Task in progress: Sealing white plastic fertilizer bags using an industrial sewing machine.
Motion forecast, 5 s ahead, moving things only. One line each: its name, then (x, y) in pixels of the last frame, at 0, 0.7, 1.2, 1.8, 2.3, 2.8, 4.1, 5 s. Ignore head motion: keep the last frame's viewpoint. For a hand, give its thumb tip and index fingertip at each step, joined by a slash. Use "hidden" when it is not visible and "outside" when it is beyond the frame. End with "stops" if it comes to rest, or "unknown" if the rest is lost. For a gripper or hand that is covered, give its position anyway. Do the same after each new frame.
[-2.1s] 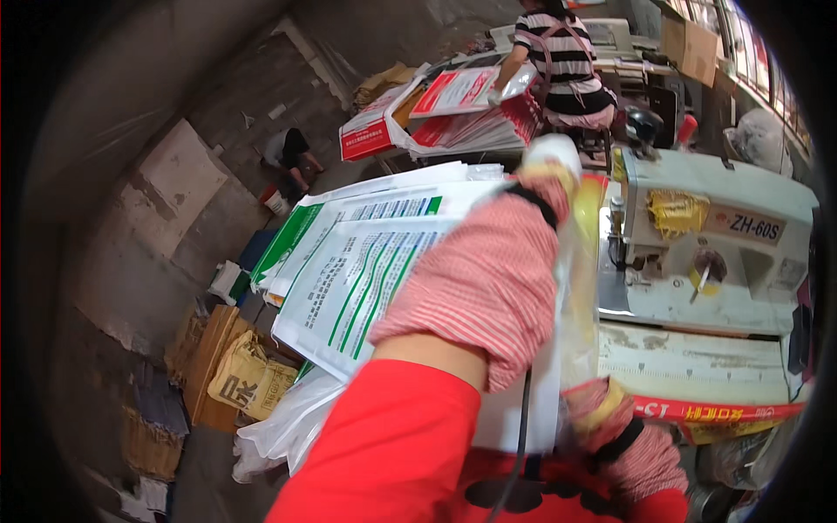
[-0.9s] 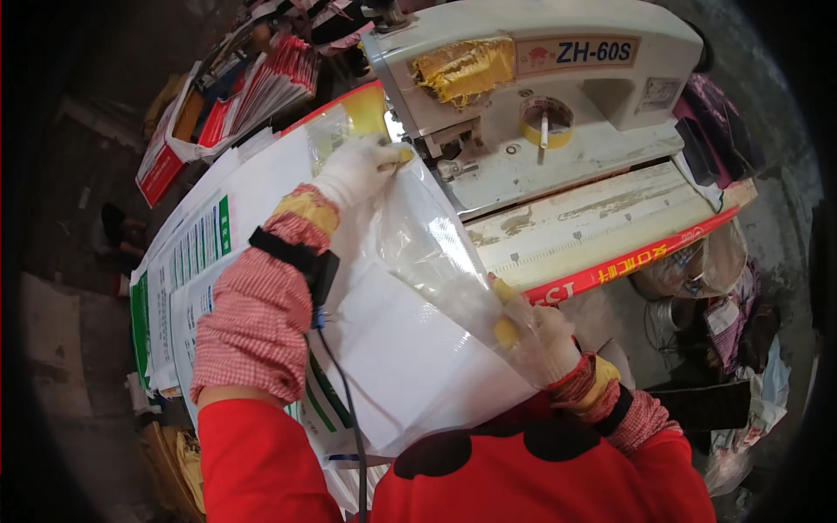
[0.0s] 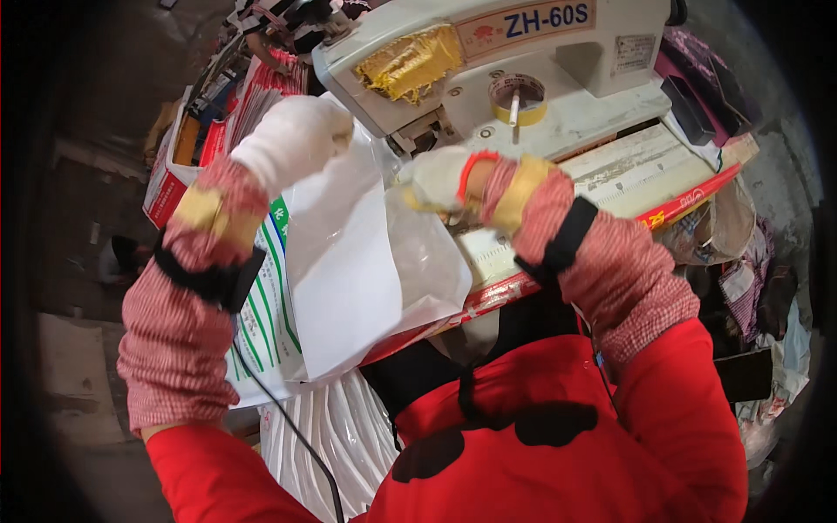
white fertilizer bag with green print and clear liner: (320, 261) (285, 303) (301, 252) (313, 274) (297, 226) (305, 270) (324, 194) (317, 210)
left hand: (338, 141)/(335, 137) (359, 332)/(388, 315) (340, 425)/(300, 394) (436, 422)/(427, 407) (475, 378)/(465, 366) (399, 448)/(392, 438) (364, 371)/(335, 346) (460, 382)/(437, 372)
right hand: (413, 204)/(421, 212) (416, 200)/(421, 210) (416, 203)/(413, 195) (406, 230)/(403, 231) (410, 221)/(416, 214) (392, 254)/(397, 240) (400, 245)/(399, 233) (400, 214)/(393, 222)

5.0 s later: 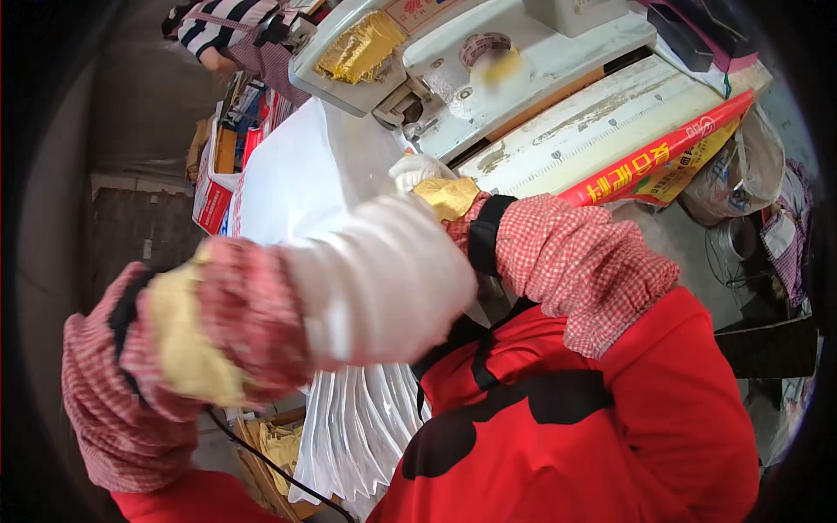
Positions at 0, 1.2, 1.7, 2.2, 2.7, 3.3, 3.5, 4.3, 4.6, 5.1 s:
white fertilizer bag with green print and clear liner: (307, 183) (291, 163) (293, 224) (274, 204) (265, 208) (234, 277) (247, 255) (302, 288) (318, 294) (302, 291)
left hand: (425, 318)/(402, 307) (428, 185)/(426, 167) (392, 222)/(392, 216) (419, 228)/(417, 220) (366, 164)/(368, 156) (266, 337)/(233, 318) (255, 330)/(255, 329) (254, 351)/(248, 338) (327, 385)/(293, 374) (373, 377)/(378, 360)
right hand: (396, 180)/(392, 189) (434, 213)/(449, 192) (440, 209)/(453, 182) (427, 186)/(440, 198) (398, 204)/(400, 186) (315, 197)/(319, 191) (342, 150)/(345, 143) (396, 375)/(376, 379) (391, 232)/(392, 227) (374, 230)/(378, 225)

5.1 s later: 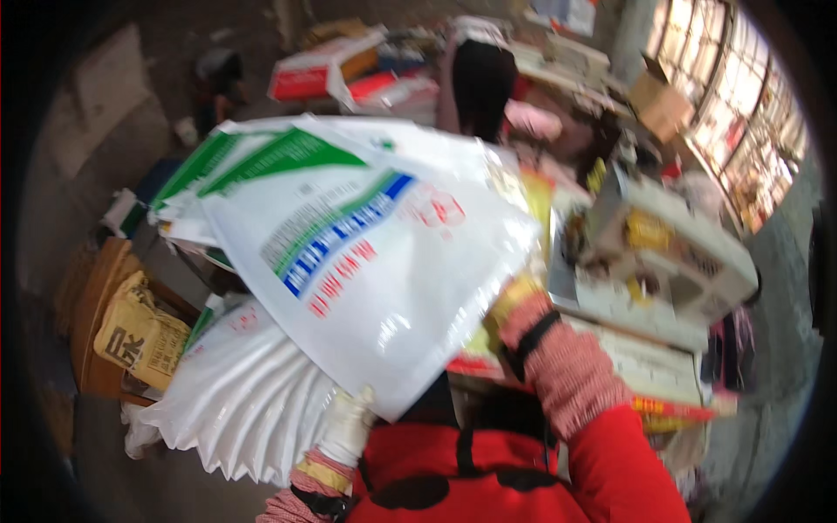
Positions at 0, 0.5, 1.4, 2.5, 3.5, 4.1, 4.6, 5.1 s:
white fertilizer bag with green print and clear liner: (360, 248) (309, 280) (298, 302) (199, 369) (248, 372) (410, 386) stops
white fertilizer bag with green print and clear liner: (386, 139) (386, 139) (386, 139) (386, 139) (386, 139) (338, 200) (334, 222) (329, 223)
left hand: (366, 390)/(369, 375) (348, 439)/(350, 410) (344, 442)/(351, 422) (251, 475)/(258, 468) (263, 472)/(241, 474) (465, 300)/(462, 288) (469, 307)/(470, 302) (466, 335)/(470, 331)
right hand: (454, 277)/(456, 275) (456, 275)/(458, 274) (509, 272)/(504, 246) (317, 353)/(309, 341) (503, 290)/(507, 271) (466, 355)/(461, 333) (526, 289)/(504, 300) (521, 292)/(506, 304)

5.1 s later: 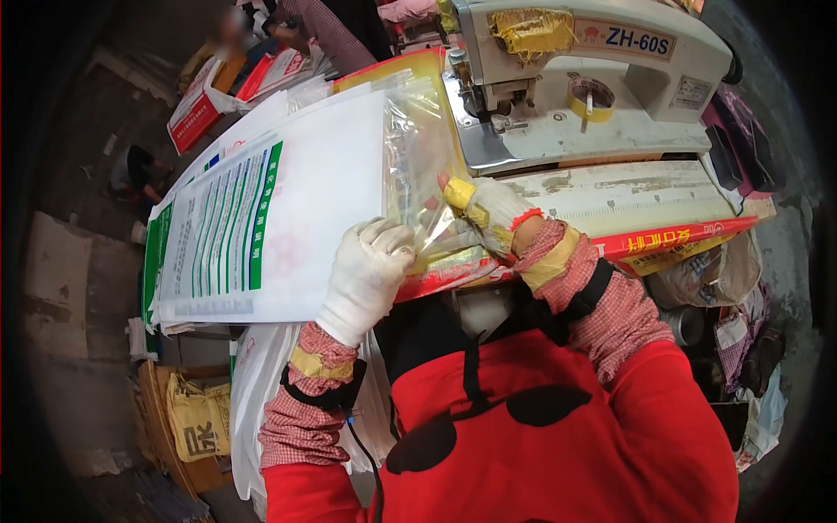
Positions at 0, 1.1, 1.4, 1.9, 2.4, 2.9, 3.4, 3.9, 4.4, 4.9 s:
white fertilizer bag with green print and clear liner: (275, 222) (275, 245) (282, 262) (302, 276) (298, 287) (298, 230) (317, 239) (322, 254) (355, 292) (369, 292)
left hand: (403, 262)/(402, 256) (188, 323)/(178, 322) (382, 457)/(378, 446) (373, 120)/(385, 92) (324, 134)/(325, 134) outside (386, 1)/(377, 3) (383, 17)/(381, 17) (427, 90)/(426, 89) (448, 105)/(453, 103)
right hand: (438, 184)/(435, 204) (378, 120)/(353, 143) (385, 94)/(364, 119) (312, 222)/(319, 212) (313, 235)/(322, 203) (384, 347)/(388, 334) (541, 194)/(551, 155) (452, 232)/(460, 239) (469, 245)/(467, 251) (533, 269)/(531, 253)

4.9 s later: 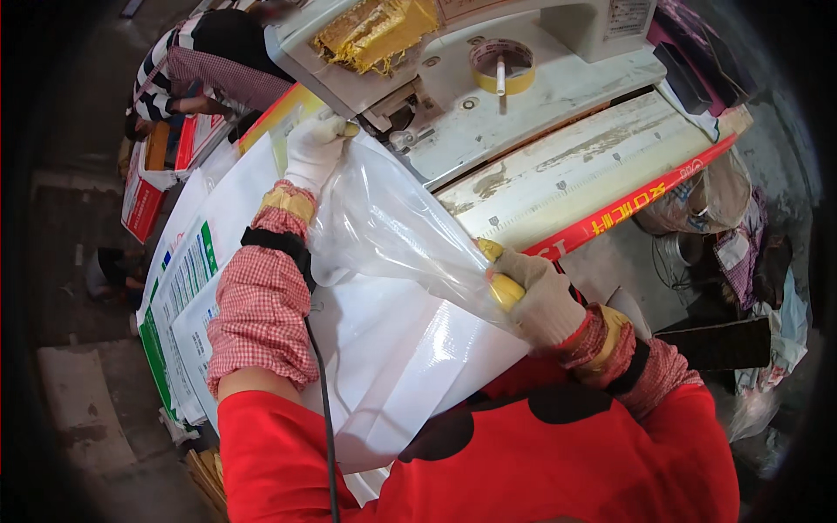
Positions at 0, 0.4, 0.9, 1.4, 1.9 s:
white fertilizer bag with green print and clear liner: (353, 327) (349, 311) (309, 250) (313, 286) (290, 247)
left hand: (348, 130)/(353, 125) (341, 162)/(350, 151) (280, 77)/(282, 68) (480, 211)/(471, 170) (317, 418)/(275, 394)
right hand: (490, 290)/(484, 270) (487, 290)/(488, 282) (406, 181)/(405, 165) (389, 162)/(386, 160) (380, 177)/(379, 173)

